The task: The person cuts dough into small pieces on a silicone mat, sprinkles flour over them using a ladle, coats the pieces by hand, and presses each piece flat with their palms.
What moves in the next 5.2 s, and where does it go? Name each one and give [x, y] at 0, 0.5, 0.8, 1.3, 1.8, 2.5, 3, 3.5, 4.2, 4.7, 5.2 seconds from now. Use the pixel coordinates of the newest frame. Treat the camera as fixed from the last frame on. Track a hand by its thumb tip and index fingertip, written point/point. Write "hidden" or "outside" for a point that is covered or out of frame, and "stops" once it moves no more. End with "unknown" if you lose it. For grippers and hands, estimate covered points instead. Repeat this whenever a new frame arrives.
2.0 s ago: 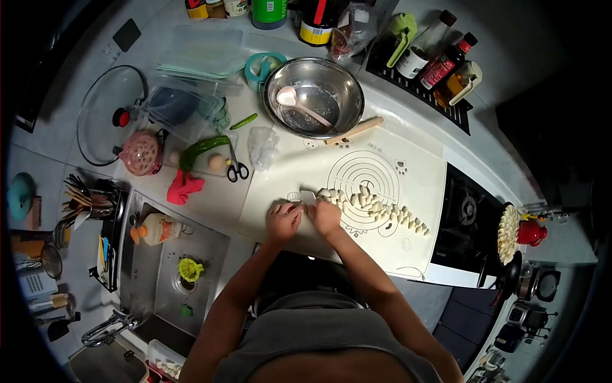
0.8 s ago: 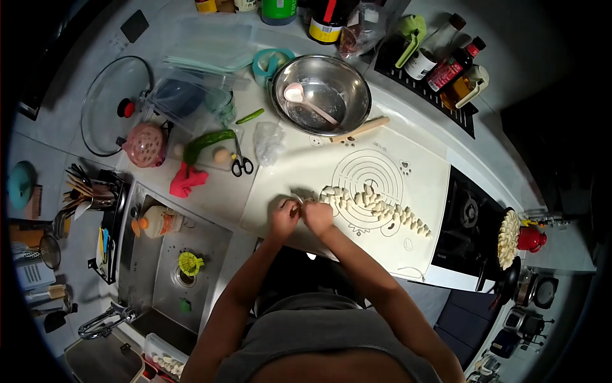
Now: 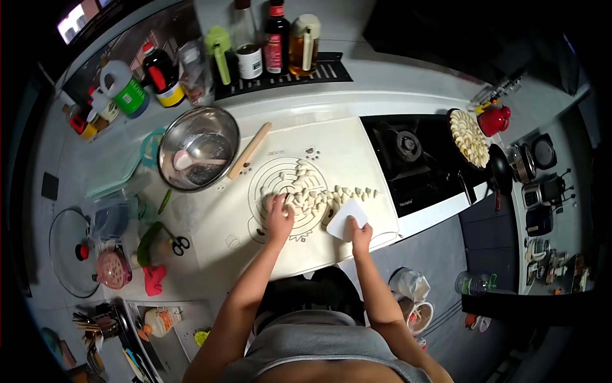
white plastic dough scraper: [346, 220] [351, 187] [362, 176] [358, 168] stops
pink ladle: [194, 161] [194, 161] [194, 161] [194, 161] [194, 162] [206, 141] [325, 176] [339, 180] [337, 189] [324, 196] [358, 177]
pile of small dough pieces: [314, 198] [313, 184] [311, 181] [314, 184] [314, 182] [314, 182] [314, 182] [314, 182] [314, 182] [314, 182] [324, 180]
left hand: [288, 208]/[282, 193] [327, 207]/[334, 193] [317, 197]/[315, 187] [306, 189]/[303, 182] [214, 184]/[212, 179] [212, 184]/[213, 177] [272, 199]/[274, 192] [294, 210]/[296, 204] [295, 211]/[297, 204] [284, 211]/[279, 201] [323, 181]/[319, 175]
right hand: [351, 217]/[352, 216] [360, 182]/[354, 180] [367, 173]/[365, 173] [337, 177]/[337, 185] [211, 162]/[212, 160] [216, 152]/[218, 158] [342, 197]/[342, 197] [357, 201]/[353, 202] [361, 209]/[358, 210] [348, 216]/[346, 216] [373, 198]/[367, 199]

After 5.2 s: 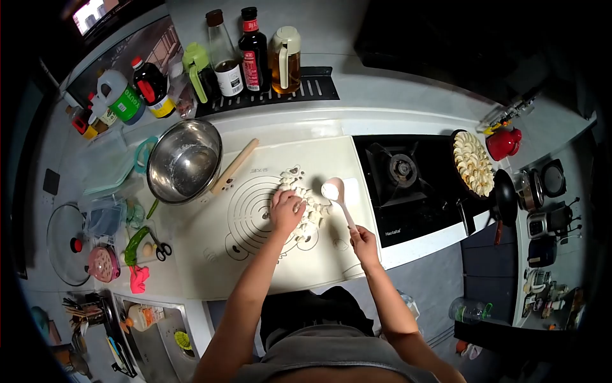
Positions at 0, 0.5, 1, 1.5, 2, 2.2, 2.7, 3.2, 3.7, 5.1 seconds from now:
pink ladle: [340, 202] [350, 209] [345, 225] [354, 223] [358, 221] [355, 217] [340, 191] [342, 181] [313, 207] [349, 209]
pile of small dough pieces: [302, 204] [301, 216] [298, 211] [298, 206] [295, 202] [292, 200] [298, 199] [294, 202] [296, 212] [304, 206]
left hand: [302, 205]/[299, 198] [322, 229]/[324, 220] [315, 221]/[307, 203] [309, 212]/[297, 193] [301, 223]/[295, 203] [327, 207]/[308, 192] [291, 196]/[277, 180] [332, 201]/[330, 195] [283, 216]/[275, 201] [296, 196]/[289, 180]
right hand: [351, 228]/[346, 228] [356, 238]/[352, 238] [358, 254]/[355, 252] [362, 251]/[358, 250] [364, 250]/[359, 248] [360, 246]/[356, 244] [347, 223]/[343, 221] [349, 212]/[346, 211] [330, 239]/[329, 235] [356, 241]/[351, 239]

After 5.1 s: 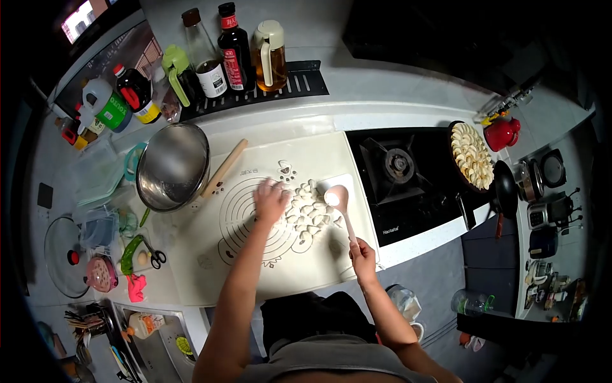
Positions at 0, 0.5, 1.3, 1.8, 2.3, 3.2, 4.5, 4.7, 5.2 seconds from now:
pink ladle: [343, 210] [360, 214] [360, 212] [342, 203] [299, 182] [303, 172] [346, 164] stops
pile of small dough pieces: [297, 207] [304, 203] [291, 198] [285, 191] [278, 195] [291, 186] [285, 191] stops
left hand: [288, 197]/[280, 181] [306, 215]/[297, 192] [339, 210]/[329, 192] [286, 205]/[275, 188] [279, 223]/[275, 205] [281, 200]/[268, 181] [330, 202]/[329, 193] [292, 203]/[288, 189] [260, 196]/[257, 183]
right hand: [351, 243]/[347, 241] [365, 245]/[361, 242] [366, 243]/[361, 241] [352, 234]/[349, 232] [314, 214]/[312, 209] [315, 201]/[314, 197] [358, 191]/[358, 182] [348, 192]/[349, 179] [305, 204]/[305, 191]

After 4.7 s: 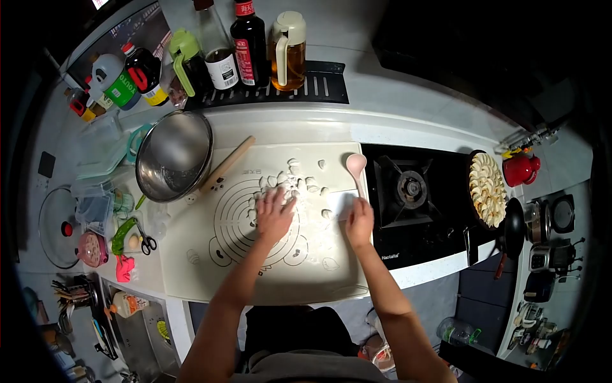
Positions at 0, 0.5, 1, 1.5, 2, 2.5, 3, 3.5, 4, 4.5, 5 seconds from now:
wooden rolling pin: [228, 163] [228, 163] [238, 164] [320, 251] [347, 267] [340, 274] [312, 290] [254, 265] [210, 228] stops
left hand: [292, 213]/[290, 197] [259, 200]/[258, 187] [239, 168]/[236, 157] [279, 252]/[287, 239] [303, 233]/[305, 223] [299, 247]/[295, 240] [321, 252]/[324, 235] [241, 267]/[242, 258] [242, 245]/[241, 232] [299, 239]/[299, 230] [308, 251]/[306, 240]
right hand: [353, 211]/[356, 198] [305, 217]/[307, 203] [287, 238]/[290, 228] [323, 248]/[318, 249] [343, 264]/[343, 261] [336, 275]/[339, 262] [314, 291]/[308, 281] [291, 257]/[296, 245] [310, 243]/[329, 231] [307, 247]/[320, 231] [328, 254]/[327, 245]

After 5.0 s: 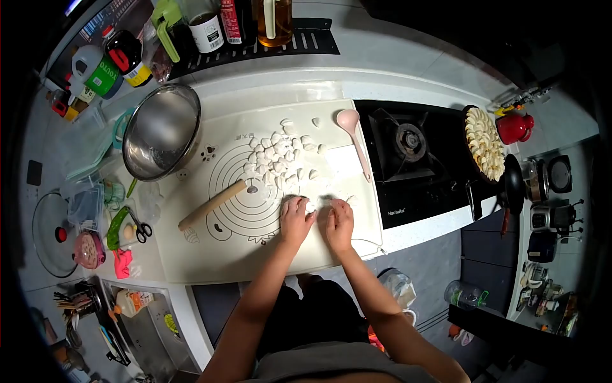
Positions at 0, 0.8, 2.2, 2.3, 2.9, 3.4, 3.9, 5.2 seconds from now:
left hand: [312, 213]/[308, 200] [267, 203]/[265, 192] stops
right hand: [333, 213]/[331, 202] [318, 210]/[319, 195] [309, 189]/[308, 172] [302, 183]/[301, 168] [280, 204]/[298, 180] [294, 189]/[296, 174] [294, 215]/[298, 208] [285, 202]/[288, 190]

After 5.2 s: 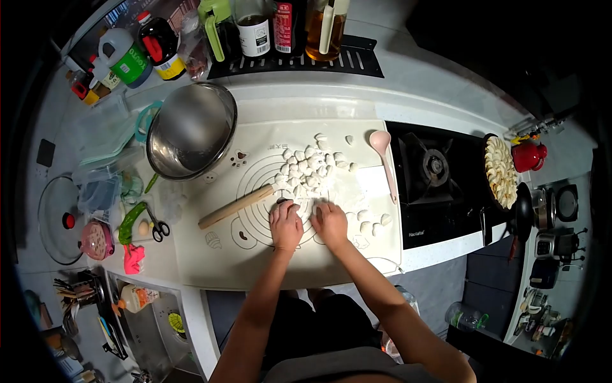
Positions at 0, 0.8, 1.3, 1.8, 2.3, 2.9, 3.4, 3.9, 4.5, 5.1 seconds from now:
right hand: [314, 216]/[319, 204] [302, 213]/[320, 193] [314, 196]/[321, 183] [318, 218]/[325, 211] [313, 205]/[327, 185] [336, 217]/[340, 201] [305, 212]/[319, 191] [340, 218]/[343, 202] [295, 211]/[314, 193] [335, 220]/[343, 203]

